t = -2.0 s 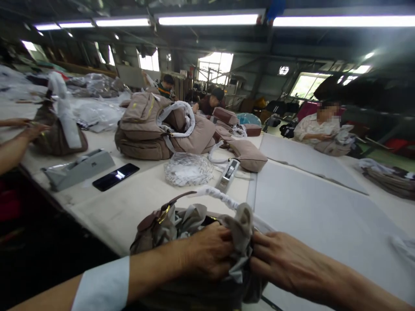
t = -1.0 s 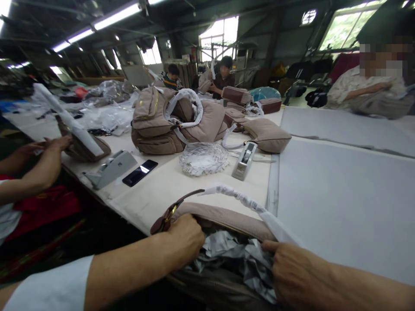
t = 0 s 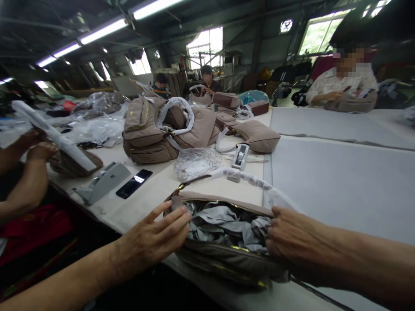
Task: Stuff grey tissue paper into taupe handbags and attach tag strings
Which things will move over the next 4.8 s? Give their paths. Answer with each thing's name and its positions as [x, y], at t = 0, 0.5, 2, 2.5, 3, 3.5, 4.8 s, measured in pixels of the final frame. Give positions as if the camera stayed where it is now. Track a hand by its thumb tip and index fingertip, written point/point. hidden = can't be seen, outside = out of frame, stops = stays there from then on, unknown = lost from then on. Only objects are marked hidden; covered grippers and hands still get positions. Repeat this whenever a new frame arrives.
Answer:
taupe handbag with wrapped handle: [227, 246] [228, 243] [219, 232] [219, 240] [220, 238] [220, 237] [214, 225]
crumpled grey tissue paper: [224, 226] [224, 224] [210, 216] [210, 216] [211, 219] [205, 220] hidden
left hand: [172, 233]/[189, 234] [186, 222]/[188, 223] [299, 270]/[288, 246] [285, 233]/[283, 243] [266, 216]/[270, 232] [279, 225]/[275, 235] [171, 197]/[173, 201]
right hand: [288, 256]/[289, 259] [281, 268]/[262, 250] [306, 238]/[291, 215] [294, 246]/[279, 226] [293, 239]/[288, 218] [288, 237]/[284, 218] unknown

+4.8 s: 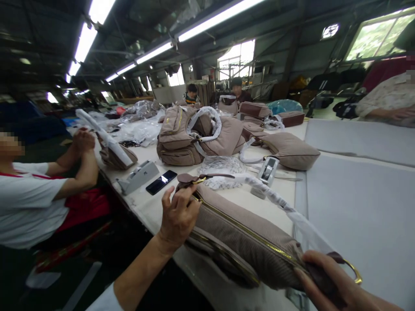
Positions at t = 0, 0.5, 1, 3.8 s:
taupe handbag with wrapped handle: [240, 242] [250, 221] [257, 222] [267, 149]
left hand: [199, 202]/[200, 206] [186, 206]/[186, 204] [235, 211]/[232, 190] [288, 154]/[281, 150]

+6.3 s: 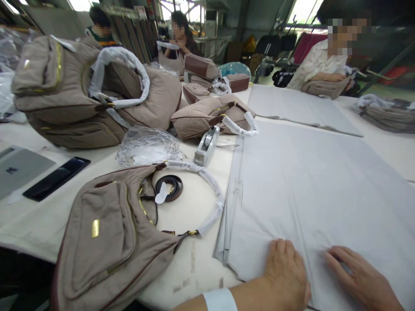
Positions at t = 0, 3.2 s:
grey tissue paper sheet: [311, 203] [186, 202]
left hand: [311, 283]/[293, 252] [216, 262]/[216, 244]

